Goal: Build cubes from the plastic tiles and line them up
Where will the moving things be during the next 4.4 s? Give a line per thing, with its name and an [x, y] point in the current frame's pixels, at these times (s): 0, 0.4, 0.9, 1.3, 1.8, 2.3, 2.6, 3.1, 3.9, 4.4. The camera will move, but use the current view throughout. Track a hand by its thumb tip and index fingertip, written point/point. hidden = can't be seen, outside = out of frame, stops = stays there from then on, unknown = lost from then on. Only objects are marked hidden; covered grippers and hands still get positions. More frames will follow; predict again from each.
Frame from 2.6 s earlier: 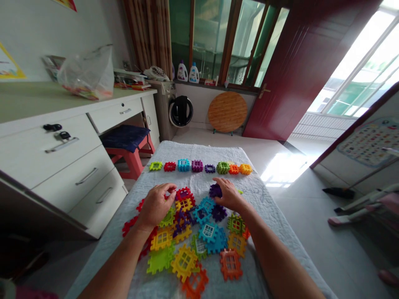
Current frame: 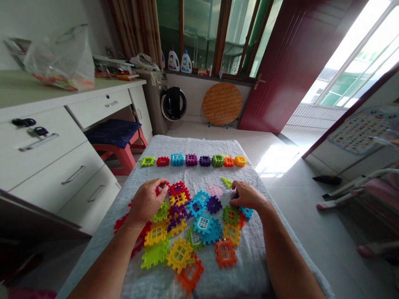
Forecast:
dark purple frame tile: [236, 198] [221, 197] [214, 197] [210, 192] [220, 197] [227, 193] [224, 189] [211, 190] [212, 188] [206, 157]
dark purple tile: [214, 204] [214, 204] [211, 201] [209, 194] [213, 191] [213, 191] [213, 191] [208, 192] [210, 191] [204, 159]
right hand: [233, 202]/[232, 191] [220, 203]/[213, 190] [215, 207]/[206, 186] [211, 187]/[207, 187] [219, 192]/[217, 183] [228, 200]/[222, 185] [225, 195]/[221, 180] [209, 198]/[209, 182] [211, 196]/[209, 179] [208, 161]/[204, 150]

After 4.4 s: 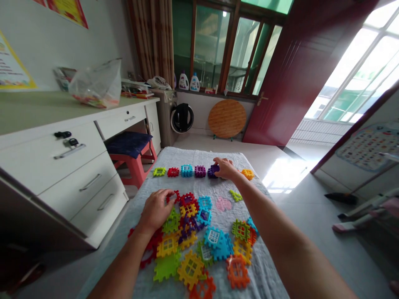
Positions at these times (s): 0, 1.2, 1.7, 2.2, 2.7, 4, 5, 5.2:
light blue frame tile: [204, 203] [207, 203] [220, 202] [223, 202] [220, 202] [185, 167] stops
light blue frame tile: [204, 216] [204, 216] [204, 216] [205, 218] [222, 201] [184, 165] stops
left hand: [174, 198]/[175, 195] [179, 206]/[182, 200] [172, 202]/[174, 197] [174, 204]/[177, 199] [175, 204]/[177, 198] [171, 204]/[173, 199] stops
right hand: [217, 173]/[213, 162] [212, 210]/[206, 201] [222, 199]/[220, 197] [203, 227]/[203, 211] [222, 207]/[221, 195] [187, 172]/[186, 162] [185, 176]/[186, 168] [183, 174]/[185, 163]

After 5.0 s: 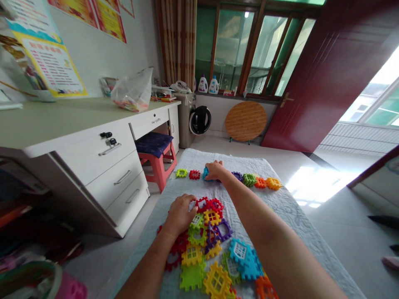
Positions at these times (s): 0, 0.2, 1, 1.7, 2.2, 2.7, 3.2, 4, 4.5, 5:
light blue frame tile: hidden hidden [290, 245] [259, 212] [253, 218] [251, 218] [246, 214] [251, 217] [243, 213] [245, 215]
light blue tile with white window: [239, 250] [239, 250] [239, 250] [239, 250] [240, 247] [250, 213] [245, 210] [250, 214] [242, 210] [244, 211]
left hand: [195, 207]/[197, 202] [195, 207]/[197, 202] [196, 208]/[194, 202] [195, 206]/[194, 200] [197, 207]/[197, 201] [197, 206]/[198, 200] [198, 205]/[198, 200] [200, 205]/[200, 199] [224, 219]/[227, 207] [240, 221]/[243, 207]
right hand: [207, 180]/[207, 171] [206, 177]/[207, 166] [279, 232]/[279, 226] [254, 215]/[254, 206] [239, 268]/[237, 240] [248, 218]/[249, 205] [246, 220]/[244, 200] [251, 223]/[250, 202] [244, 221]/[245, 198] [256, 221]/[250, 198]

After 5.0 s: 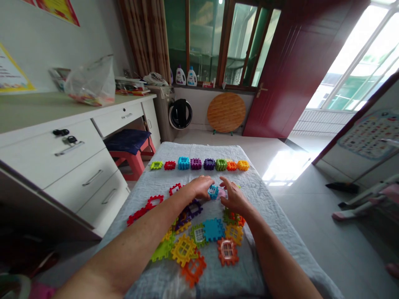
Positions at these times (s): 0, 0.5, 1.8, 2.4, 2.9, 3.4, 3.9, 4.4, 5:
light blue frame tile: [213, 194] [211, 188] [185, 160] [185, 160] [184, 160] hidden hidden hidden hidden
light blue tile with white window: [213, 191] [211, 187] [185, 158] stops
red frame tile: [175, 189] [175, 189] [175, 189] [175, 189] [175, 189] [175, 189] [178, 189] [180, 188] [176, 181]
left hand: [209, 200]/[213, 188] [206, 194]/[209, 182] [184, 166]/[186, 159] [184, 166]/[187, 154] [184, 165]/[185, 155] [178, 178]/[180, 169] [183, 201]/[188, 191] [175, 196]/[185, 183] [171, 181]/[177, 175]
right hand: [223, 197]/[218, 179] [230, 189]/[226, 175] [229, 189]/[224, 178] [230, 189]/[224, 178] [231, 189]/[226, 177] [235, 186]/[234, 187] [221, 200]/[217, 198] stops

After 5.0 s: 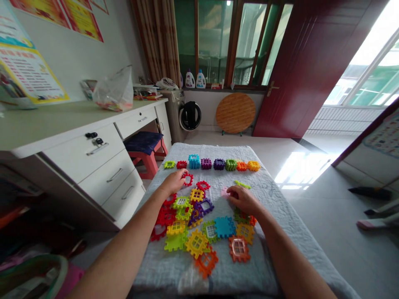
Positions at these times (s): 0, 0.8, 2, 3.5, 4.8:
red frame tile: [188, 179] [197, 174] [181, 168] [184, 163] [182, 162]
red frame tile: [203, 186] [198, 175] [182, 169] [184, 163] hidden
left hand: [184, 179]/[188, 174] [196, 181]/[197, 171] [181, 176]/[181, 171] [181, 171]/[183, 166] [175, 179]/[182, 173]

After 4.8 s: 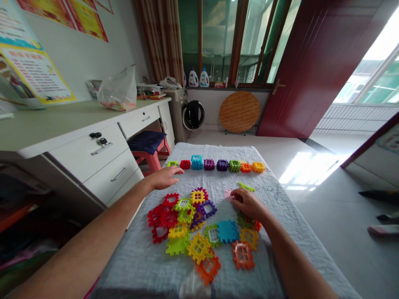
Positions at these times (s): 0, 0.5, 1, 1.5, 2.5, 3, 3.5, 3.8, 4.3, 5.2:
red frame tile: [171, 199] [171, 199] [185, 188] stops
yellow lattice tile: [198, 197] [198, 197] [198, 197] [199, 196] [220, 197] [228, 191] stops
yellow window tile: [199, 248] [199, 248] [199, 248] [199, 248] [199, 248] [199, 248] [199, 248] [203, 244] [210, 216] hidden
green tile with white window: [213, 235] [213, 235] [213, 235] [213, 235] [213, 235] [213, 235] [213, 235] [214, 234] [221, 209] hidden
solid light blue tile: [228, 231] [228, 231] [228, 231] [228, 231] [228, 231] [228, 231] [228, 231] [228, 231] [228, 231] [226, 208]
orange tile with white window: [243, 255] [243, 255] [243, 255] [243, 255] [243, 255] [243, 255] [243, 255] [243, 255] [243, 255] [235, 223]
left hand: [178, 180]/[185, 174] [167, 206]/[174, 199] [182, 188]/[188, 184] [198, 203]/[200, 192] [193, 190]/[195, 183] [189, 211]/[191, 198] [196, 203]/[198, 194] [210, 298]/[222, 242] [213, 229]/[222, 213] [230, 225]/[239, 214]
right hand: [235, 202]/[231, 198] [234, 201]/[231, 197] [235, 201]/[231, 198] [235, 201]/[231, 198] [232, 198]/[226, 193] [229, 197]/[229, 187] [237, 193]/[235, 188] [239, 191]/[237, 189] [239, 192]/[236, 189] [241, 192]/[239, 191]

